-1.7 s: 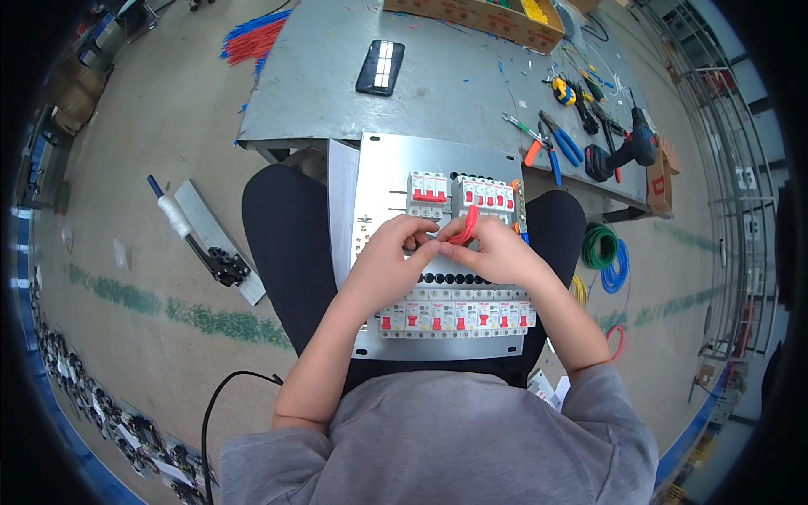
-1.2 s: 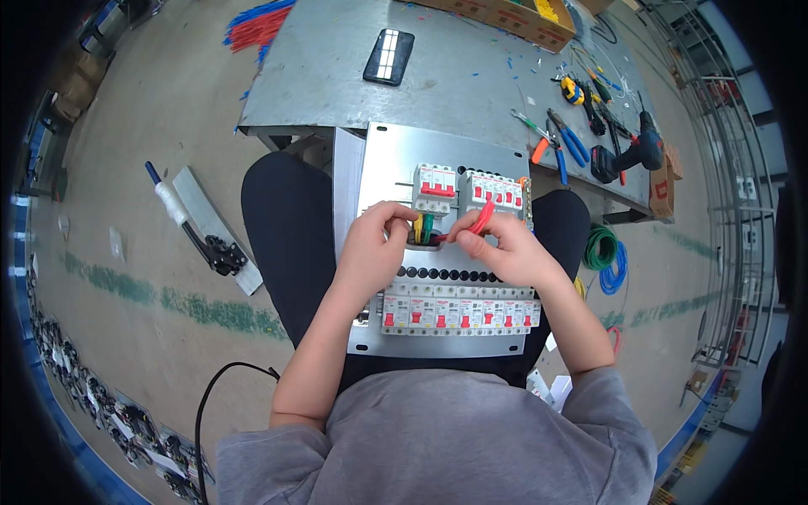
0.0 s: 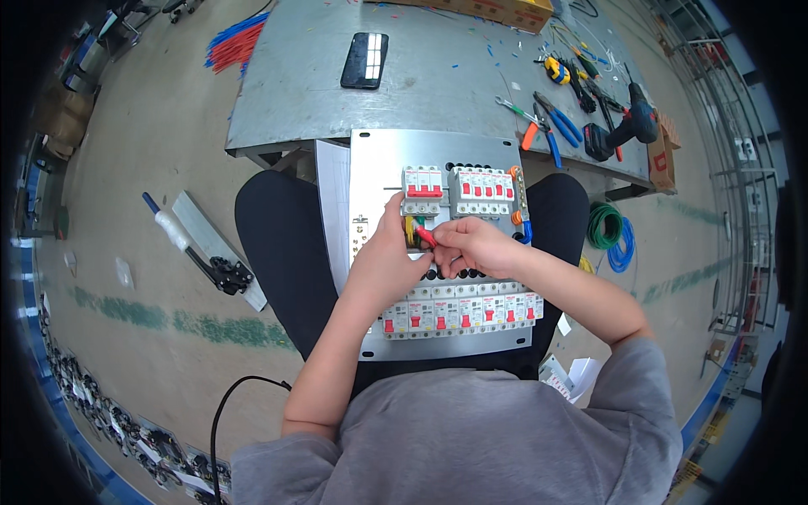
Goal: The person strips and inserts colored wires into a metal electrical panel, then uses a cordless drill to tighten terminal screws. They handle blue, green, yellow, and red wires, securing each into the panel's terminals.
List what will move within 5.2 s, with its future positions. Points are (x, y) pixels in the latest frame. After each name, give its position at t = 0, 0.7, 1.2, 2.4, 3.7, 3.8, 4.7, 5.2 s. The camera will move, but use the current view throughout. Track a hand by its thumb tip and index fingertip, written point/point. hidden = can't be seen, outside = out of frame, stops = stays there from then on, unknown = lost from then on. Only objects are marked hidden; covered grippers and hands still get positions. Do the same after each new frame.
left hand: (426, 250)/(399, 194) (422, 227)/(400, 197) (426, 225)/(399, 195) (427, 226)/(400, 199) (423, 231)/(391, 196) (421, 236)/(390, 192) (426, 244)/(428, 173) (417, 206)/(404, 176)
right hand: (435, 231)/(428, 249) (430, 238)/(430, 250) (431, 238)/(428, 247) (433, 240)/(427, 245) (431, 230)/(427, 239) (431, 230)/(426, 239) (483, 253)/(464, 252) (610, 136)/(626, 134)

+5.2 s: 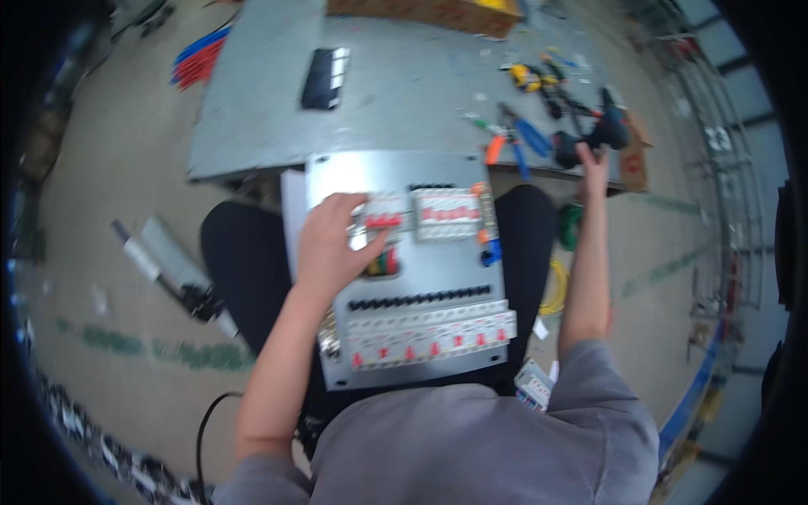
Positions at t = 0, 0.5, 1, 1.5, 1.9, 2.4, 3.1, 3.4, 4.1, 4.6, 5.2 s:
cordless drill: (598, 134) (599, 136) (598, 135) (599, 134) (633, 167) (454, 241) (398, 215) (433, 211) (643, 147) (610, 145) (607, 141)
left hand: (378, 233)/(363, 203) (392, 271)/(346, 226) (393, 271)/(351, 218) (396, 269)/(360, 226) (402, 272)/(365, 223) (404, 268)/(370, 220) (403, 268)/(370, 220) (404, 267)/(371, 219) (362, 280)/(356, 259) (364, 283)/(352, 283) (373, 276)/(364, 275)
right hand: (579, 143)/(597, 139) (590, 126)/(595, 125) (588, 127)/(592, 127) (589, 124)/(595, 123) (638, 168)/(633, 168) (527, 239)/(507, 203) (501, 227)/(493, 196) (513, 213)/(498, 180) (632, 126)/(625, 111) (597, 133)/(601, 135) (561, 226)/(574, 214)

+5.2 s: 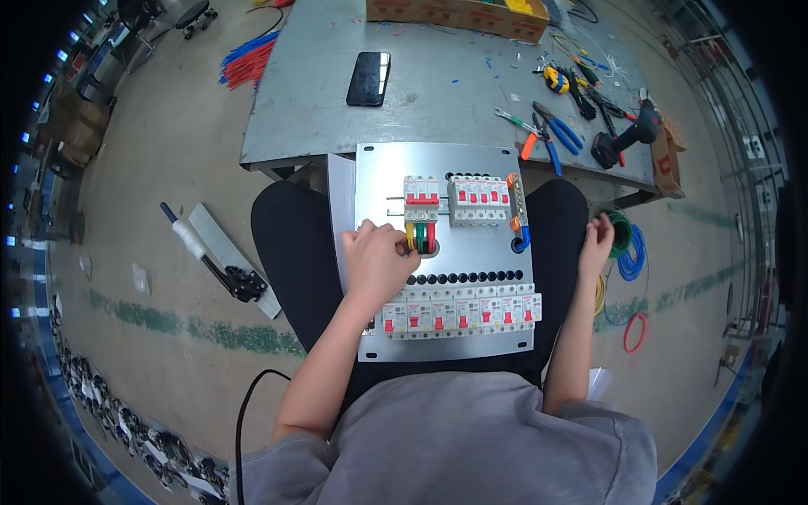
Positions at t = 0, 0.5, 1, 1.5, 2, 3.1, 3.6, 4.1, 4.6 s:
metal electrical panel with breakers: (443, 250) (443, 250) (443, 250) (443, 250) (444, 248) (498, 199) (537, 123) (439, 143) (436, 149)
red wire bundle: (431, 237) (431, 237) (431, 237) (431, 237) (431, 237) (404, 187) (471, 154) (500, 146) (485, 140)
left hand: (410, 256)/(401, 255) (412, 251)/(404, 250) (408, 250)/(402, 253) (442, 336)/(433, 285) (445, 334)/(440, 289) (468, 311)/(434, 224) (527, 268)/(490, 195) (501, 246)/(487, 226) (486, 223)/(481, 208)
right hand: (592, 221)/(605, 209) (568, 232)/(569, 222) (561, 235)/(559, 230) (536, 337)/(528, 356) (523, 357)/(507, 348) (591, 295)/(630, 256) (571, 302)/(600, 302) (439, 288)/(456, 289) (397, 261)/(399, 263)

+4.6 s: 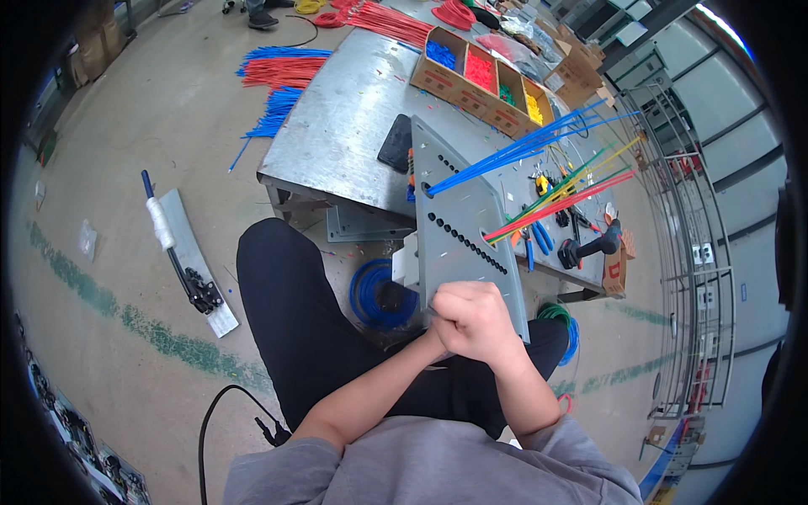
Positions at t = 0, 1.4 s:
metal electrical panel with breakers: (462, 227) (479, 202)
red wire bundle: (505, 231) (509, 197)
left hand: (485, 297)/(480, 284) (400, 248)/(425, 250)
right hand: (441, 312)/(449, 314) (409, 274)/(410, 269)

